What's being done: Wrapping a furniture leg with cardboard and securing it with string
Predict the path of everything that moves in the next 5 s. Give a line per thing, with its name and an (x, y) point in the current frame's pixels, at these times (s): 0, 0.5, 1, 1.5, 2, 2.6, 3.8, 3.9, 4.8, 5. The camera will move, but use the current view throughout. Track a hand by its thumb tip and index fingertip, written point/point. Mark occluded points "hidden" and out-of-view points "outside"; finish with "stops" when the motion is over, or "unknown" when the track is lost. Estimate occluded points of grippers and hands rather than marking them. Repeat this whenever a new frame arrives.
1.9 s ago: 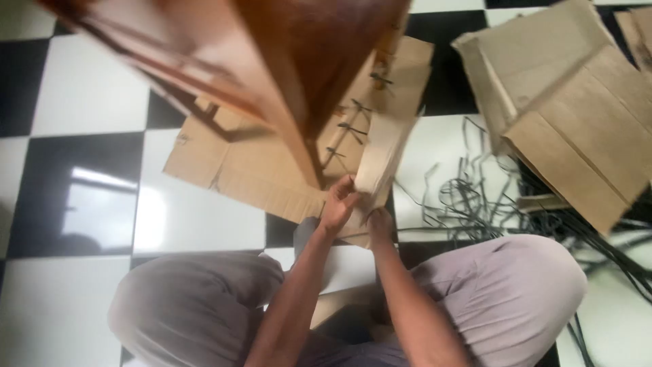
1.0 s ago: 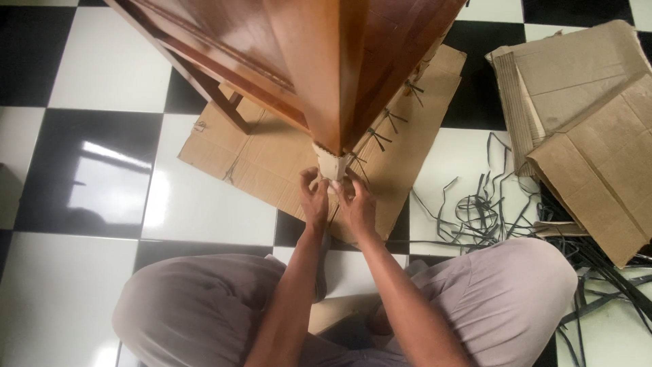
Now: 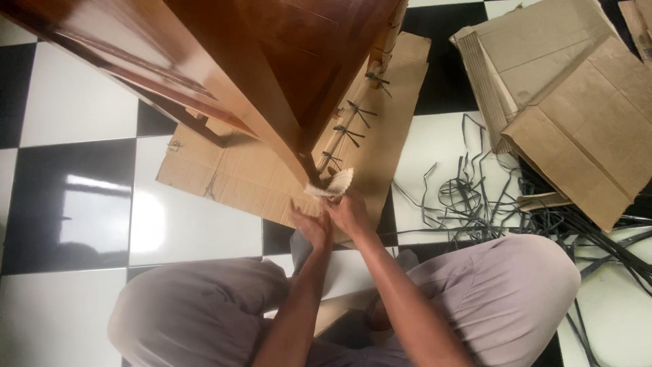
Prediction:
small corrugated cardboard piece: (330, 188) (311, 175) (316, 177) (316, 177) (316, 177) (316, 177) (300, 160) (299, 160) (292, 162) (295, 166)
black plastic string: hidden hidden hidden hidden (376, 195) (374, 167) (313, 164) (310, 162) (280, 145) (260, 161)
left hand: (324, 199)/(290, 197) (337, 199)/(310, 187) (338, 221)/(334, 227) (357, 231)/(356, 233) (373, 188)/(378, 198) (361, 191)/(350, 187) (323, 167)/(301, 141) (322, 165)/(300, 136) (277, 135)/(279, 136) (271, 151)/(274, 151)
right hand: (315, 194)/(330, 199) (311, 198)/(330, 177) (349, 204)/(362, 204) (421, 223)/(423, 222) (372, 202)/(376, 195) (391, 176)/(392, 180) (307, 157)/(310, 161) (295, 169)/(308, 164) (278, 159)/(297, 151) (289, 161)/(306, 149)

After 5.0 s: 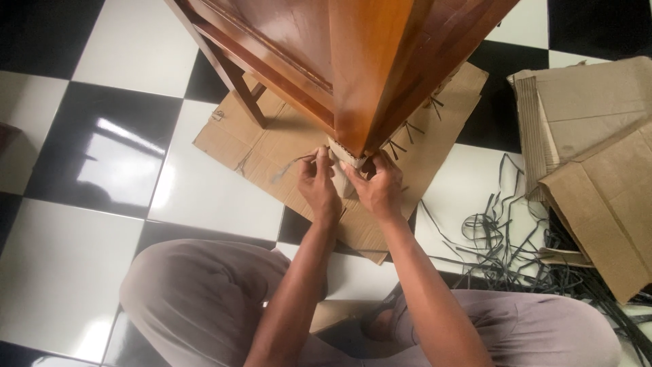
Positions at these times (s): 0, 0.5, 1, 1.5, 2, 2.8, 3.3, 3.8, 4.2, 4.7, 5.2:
black plastic string: (309, 157) (334, 173) (338, 179) (345, 178) (346, 180) (346, 178) (349, 182) (348, 180) (345, 175) (344, 169) (346, 176)
left hand: (322, 149)/(322, 151) (334, 163)/(334, 162) (335, 159)/(332, 160) (344, 173)/(343, 171) (351, 187)/(352, 189) (350, 195)/(353, 199) (347, 188)/(350, 187) (347, 185)/(348, 186) (328, 168)/(344, 169) (337, 168)/(351, 172) (340, 180)/(337, 180)
right hand: (339, 164)/(358, 157) (349, 177)/(362, 171) (352, 177)/(363, 170) (357, 188)/(356, 184) (344, 205)/(342, 211) (346, 183)/(344, 176) (355, 189)/(351, 183) (357, 187)/(349, 185) (355, 181)/(354, 183) (354, 180)/(349, 178) (360, 172)/(355, 171)

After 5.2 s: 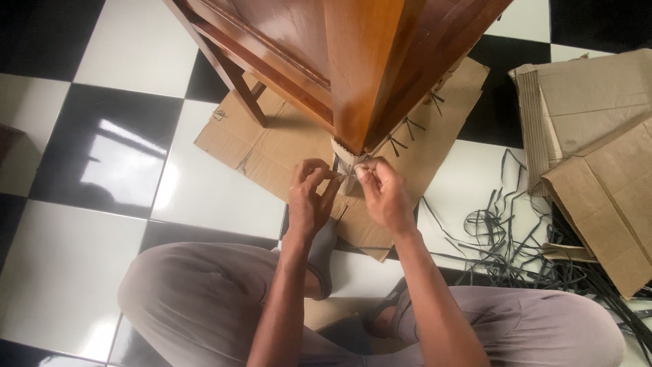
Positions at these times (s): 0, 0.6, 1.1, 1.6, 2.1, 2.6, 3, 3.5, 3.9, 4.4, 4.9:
left hand: (341, 179)/(338, 179) (334, 173)/(336, 181) (344, 189)/(345, 206) (315, 160)/(327, 169) (314, 149)/(320, 155) (339, 175)/(335, 179) (359, 178)/(357, 176) (352, 178)/(356, 179) (361, 194)/(361, 192) (354, 194)/(357, 185) (351, 194)/(351, 194)
right hand: (361, 170)/(356, 170) (356, 172)/(357, 173) (369, 173)/(364, 173) (372, 171)/(365, 175) (372, 175)/(365, 177) (372, 183)/(366, 190) (370, 188)/(365, 196) (371, 190)/(364, 197) (368, 190)/(366, 188) (364, 197)/(362, 190) (362, 190)/(353, 182)

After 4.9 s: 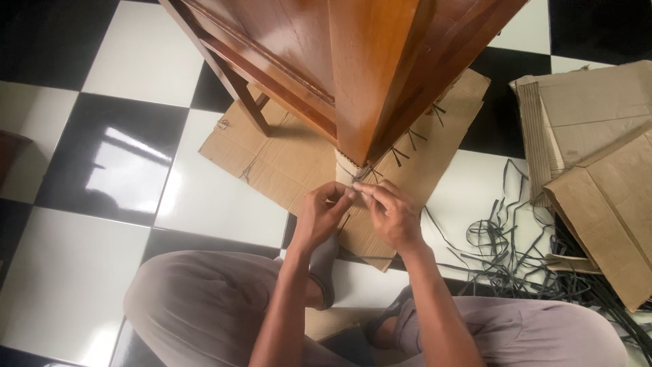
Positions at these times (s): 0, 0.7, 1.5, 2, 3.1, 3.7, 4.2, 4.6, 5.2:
black plastic string: (435, 224) (435, 224) (435, 224) (435, 224) (435, 224) (435, 224) (435, 224) (450, 233) (417, 226)
left hand: (353, 197)/(353, 197) (354, 183)/(357, 183) (358, 192)/(357, 184) (358, 190)/(356, 186) (354, 187)/(353, 187) (356, 185)/(356, 185) (379, 203)/(373, 209) (400, 257)/(398, 255) (392, 224)/(394, 227)
right hand: (364, 193)/(355, 185) (362, 190)/(356, 188) (368, 194)/(356, 186) (369, 193)/(357, 185) (371, 170)/(375, 164) (416, 163)/(414, 150) (474, 204)/(477, 200) (429, 250)/(429, 247) (397, 236)/(391, 233)

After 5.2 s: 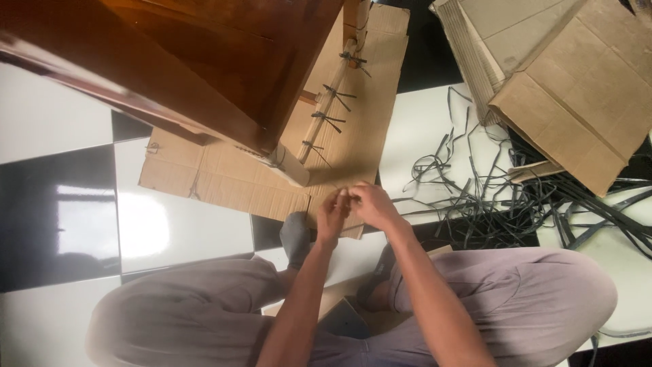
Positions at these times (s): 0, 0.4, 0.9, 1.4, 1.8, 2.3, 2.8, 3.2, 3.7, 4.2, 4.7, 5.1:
black plastic string: (348, 195) (336, 193) (325, 197) (304, 197) (297, 158) (222, 144) (225, 189) (248, 196) (259, 216) (256, 238) (260, 221) (251, 214)
left hand: (345, 192)/(350, 194) (303, 183)/(310, 184) (316, 180)/(322, 185) (323, 179)/(324, 183) (256, 157)/(265, 157) (275, 131)/(279, 133) (248, 168)/(257, 170) (266, 173)/(271, 173) (289, 189)/(292, 190) (297, 203)/(295, 204) (303, 208)/(300, 194) (292, 198)/(295, 198)
right hand: (354, 202)/(348, 201) (364, 194)/(364, 197) (339, 205)/(340, 186) (328, 191)/(329, 190) (345, 145)/(344, 141) (307, 140)/(315, 149) (309, 161)/(314, 170) (292, 173)/(295, 179) (293, 200)/(296, 205) (301, 193)/(305, 188) (297, 192)/(297, 188) (299, 194)/(289, 189)

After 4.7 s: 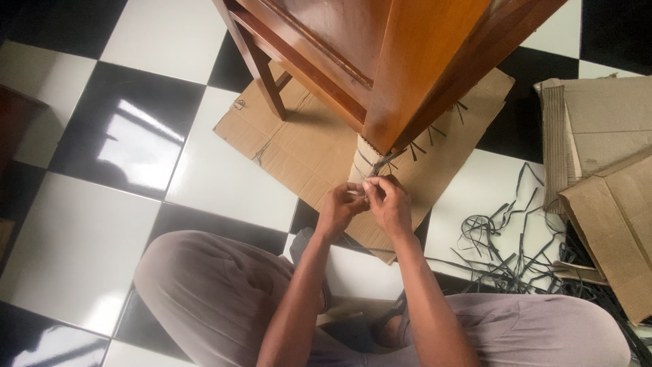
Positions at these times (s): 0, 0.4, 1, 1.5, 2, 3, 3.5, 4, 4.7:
left hand: (367, 202)/(366, 189) (361, 189)/(361, 191) (347, 170)/(361, 175) (359, 183)/(362, 173) (363, 189)/(359, 192) (351, 167)/(350, 173) (349, 168)/(347, 171) (358, 188)/(367, 187) (362, 180)/(359, 186)
right hand: (367, 186)/(366, 184) (370, 188)/(362, 181) (365, 184)/(365, 183) (368, 184)/(364, 181) (374, 189)/(371, 183) (382, 190)/(377, 184) (375, 188)/(370, 186) (373, 185)/(369, 177) (363, 180)/(358, 180)

